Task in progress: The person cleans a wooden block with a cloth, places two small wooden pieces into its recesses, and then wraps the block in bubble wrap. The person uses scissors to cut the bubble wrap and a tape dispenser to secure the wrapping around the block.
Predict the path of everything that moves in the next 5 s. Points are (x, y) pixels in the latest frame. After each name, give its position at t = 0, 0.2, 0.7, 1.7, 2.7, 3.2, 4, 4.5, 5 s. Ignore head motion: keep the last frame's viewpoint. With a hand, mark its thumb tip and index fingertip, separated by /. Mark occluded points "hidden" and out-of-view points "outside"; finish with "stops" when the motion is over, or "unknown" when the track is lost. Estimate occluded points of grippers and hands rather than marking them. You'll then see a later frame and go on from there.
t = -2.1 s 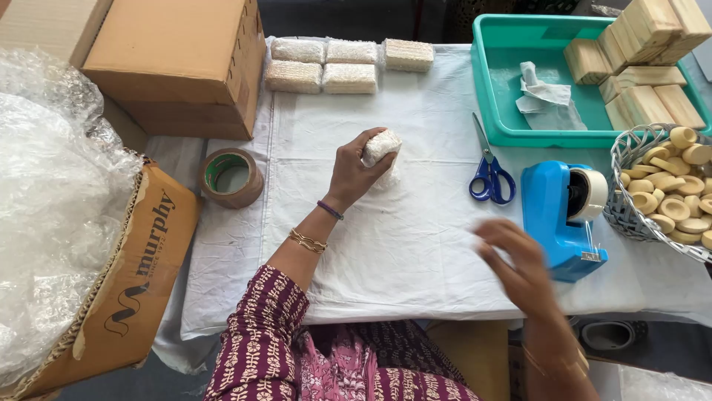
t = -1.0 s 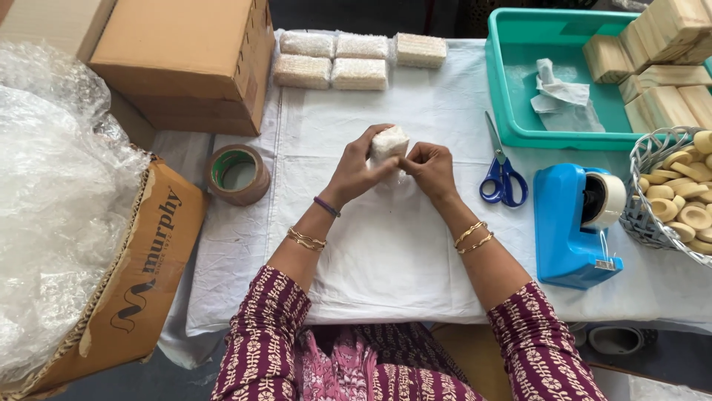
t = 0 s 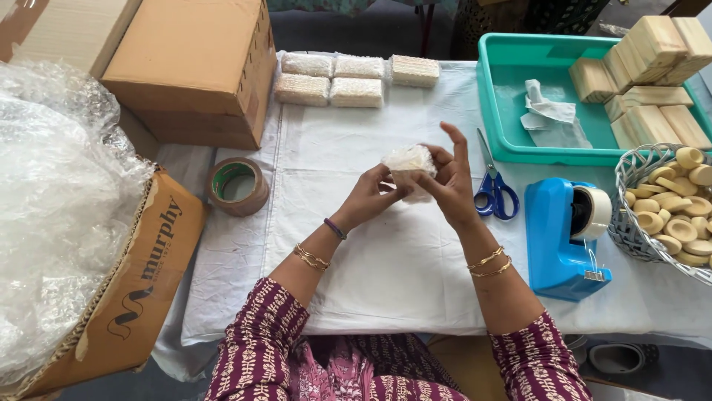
bubble-wrapped wooden block: (411, 173) (400, 173) (389, 178) (410, 185) (402, 188) (398, 180) (408, 181) (402, 177) (401, 179)
left hand: (408, 190)/(403, 176) (395, 167)/(400, 150) (385, 162)/(382, 166) (403, 172)/(411, 160) (395, 175)/(399, 173) (408, 174)/(409, 163) (421, 192)/(397, 167) (413, 187)/(410, 170) (415, 182)/(407, 167)
right hand: (410, 181)/(446, 125) (402, 179)/(424, 141) (401, 180)/(396, 177) (416, 164)/(420, 163) (408, 181)/(405, 169) (408, 180)/(408, 179) (413, 192)/(413, 164) (409, 186)/(411, 161) (592, 253)/(601, 254)

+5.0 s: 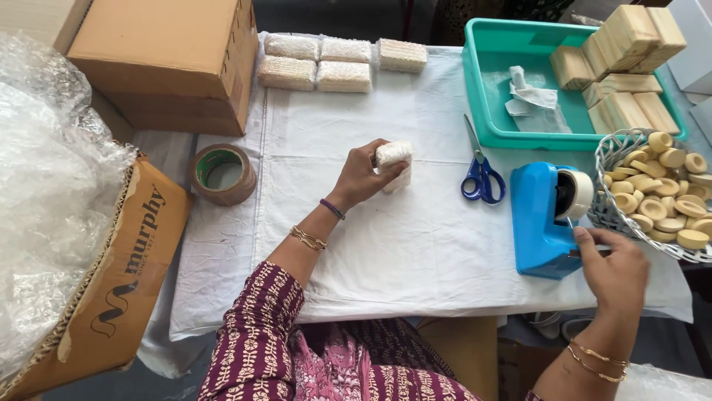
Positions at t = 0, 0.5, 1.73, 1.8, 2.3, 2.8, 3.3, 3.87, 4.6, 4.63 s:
bubble-wrapped wooden block: (394, 163) (394, 162) (397, 157) (398, 158) (399, 160) (396, 169) (395, 180) (397, 178) (406, 77) (405, 77)
left hand: (408, 165)/(399, 151) (407, 167)/(398, 150) (411, 170)/(399, 147) (410, 170)/(399, 147) (407, 182)/(400, 150) (378, 188)/(388, 152) (373, 201)/(378, 168) (382, 201)/(379, 167) (388, 185)/(378, 128) (388, 186)/(378, 129)
right hand: (578, 232)/(586, 233) (580, 237)/(583, 237) (403, 169)/(403, 173) (403, 167)/(404, 172) (403, 172)/(421, 182) (406, 180)/(413, 159) (413, 203)/(415, 166) (400, 201)/(407, 163) (408, 98)/(425, 66) (407, 97)/(424, 65)

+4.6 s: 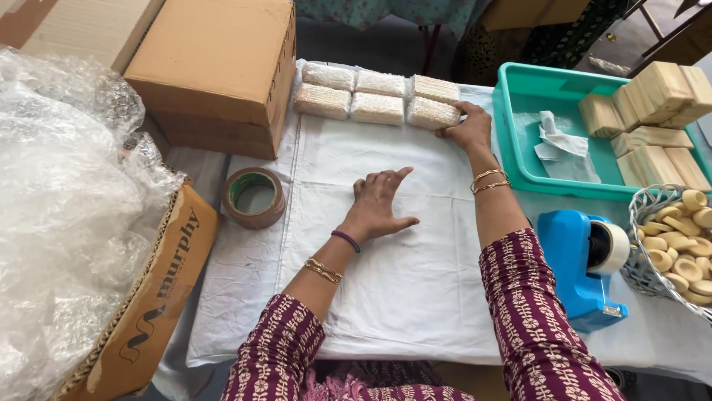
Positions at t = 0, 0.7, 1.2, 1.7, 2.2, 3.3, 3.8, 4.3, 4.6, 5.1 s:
bubble-wrapped wooden block: (433, 115) (463, 168) stops
bare wooden block: (601, 115) (601, 115) (598, 106) (600, 101) (554, 68) (438, 247) (438, 247) (438, 247) (438, 247) (420, 226)
white wiping cloth: (561, 140) (561, 140) (561, 140) (561, 140) (561, 140) (538, 132) (592, 150) (430, 202) (411, 217) (433, 211)
left hand: (415, 225)/(410, 168) (414, 217)/(404, 182) (414, 212)/(408, 183) (412, 207)/(405, 179) (418, 195)/(405, 176) unknown
right hand: (436, 136)/(454, 107) (564, 117)/(589, 105) (590, 124)/(620, 101) (574, 110)/(622, 100) (543, 91)/(564, 91) (525, 137)/(549, 123) (600, 169)/(607, 157) (445, 201)/(436, 195) (418, 227)/(413, 211) (437, 221)/(439, 216)

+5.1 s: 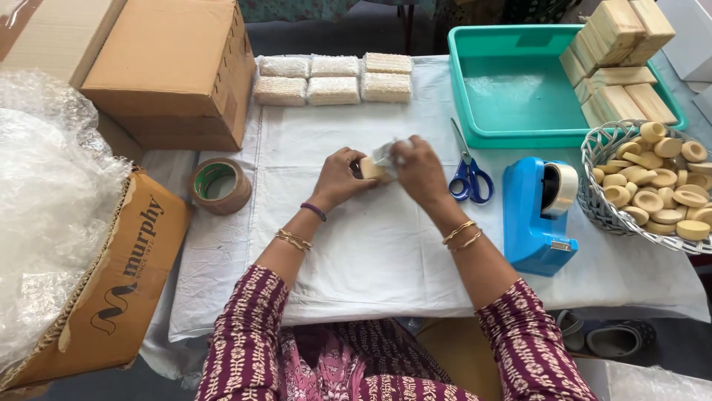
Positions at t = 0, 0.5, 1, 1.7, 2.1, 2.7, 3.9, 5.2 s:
bare wooden block: (377, 168) (371, 169) (370, 170) (382, 168) (365, 161) (374, 154) (371, 165) (377, 160)
white wiping cloth: (389, 155) (375, 165) (375, 165) (415, 155) (385, 157) (400, 156) (386, 152) (400, 140)
left hand: (378, 184)/(366, 163) (377, 183)/(368, 167) (379, 185)/(368, 167) (382, 186)/(366, 165) (364, 175)/(355, 152) (377, 176)/(355, 127) stops
right hand: (390, 159)/(391, 155) (381, 169)/(379, 164) (387, 164)/(383, 159) (413, 154)/(413, 149) (377, 162)/(379, 158) (397, 140)/(399, 137) (382, 159)/(381, 154) (397, 146)/(395, 141)

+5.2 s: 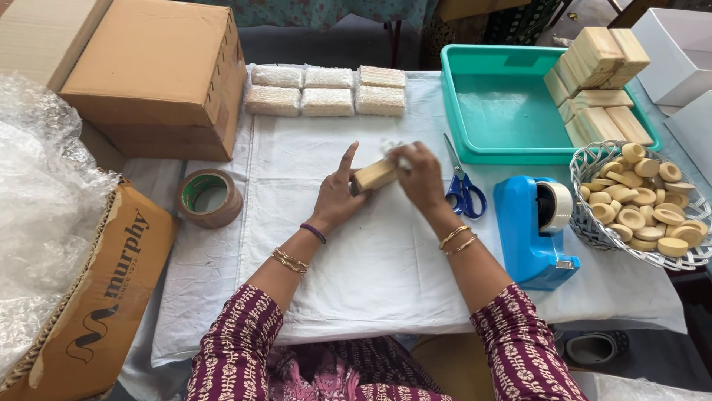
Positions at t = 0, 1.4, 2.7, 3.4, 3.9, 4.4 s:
white wiping cloth: (395, 154) (374, 164) (395, 158) (384, 170) (410, 153) (384, 171)
left hand: (374, 192)/(354, 141) (373, 187)/(364, 174) (378, 198)/(369, 185) (379, 200)/(369, 186) (378, 193)/(368, 170) (381, 201)/(362, 172)
right hand: (394, 162)/(393, 157) (376, 175)/(373, 165) (388, 162)/(390, 148) (385, 175)/(382, 165) (408, 156)/(409, 153) (377, 181)/(377, 161)

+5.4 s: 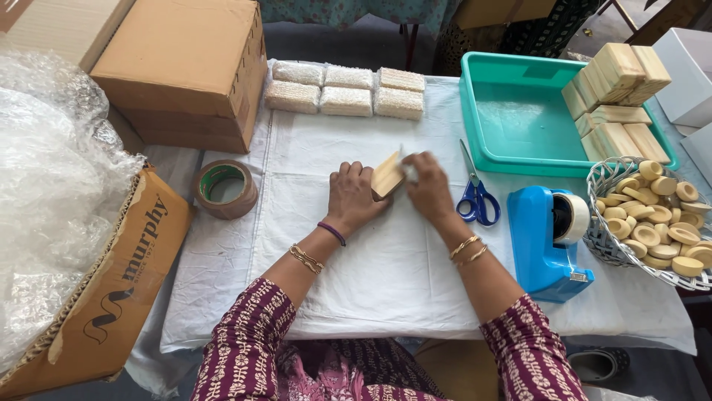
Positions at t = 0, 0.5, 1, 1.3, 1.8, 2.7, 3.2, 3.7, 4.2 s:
bare wooden block: (388, 175) (394, 169) (385, 179) (388, 178) (395, 191) (399, 168) (381, 182) (393, 176) (379, 185)
white wiping cloth: (407, 167) (377, 182) (398, 169) (403, 167) (398, 168) (384, 173) (394, 174) (375, 183) (385, 181)
left hand: (389, 199)/(370, 182) (380, 194)/(369, 181) (389, 194)/(374, 174) (394, 194)/(377, 176) (402, 211)/(388, 182) (384, 191)/(376, 177) (388, 196)/(373, 172) (380, 198)/(372, 181) (386, 198)/(375, 174)
right hand: (402, 175)/(402, 164) (383, 195)/(379, 183) (394, 183)/(392, 173) (404, 166)/(406, 158) (400, 174)/(402, 167) (388, 188)/(382, 174) (392, 178)/(391, 170) (381, 198)/(375, 186) (385, 188)/(383, 174)

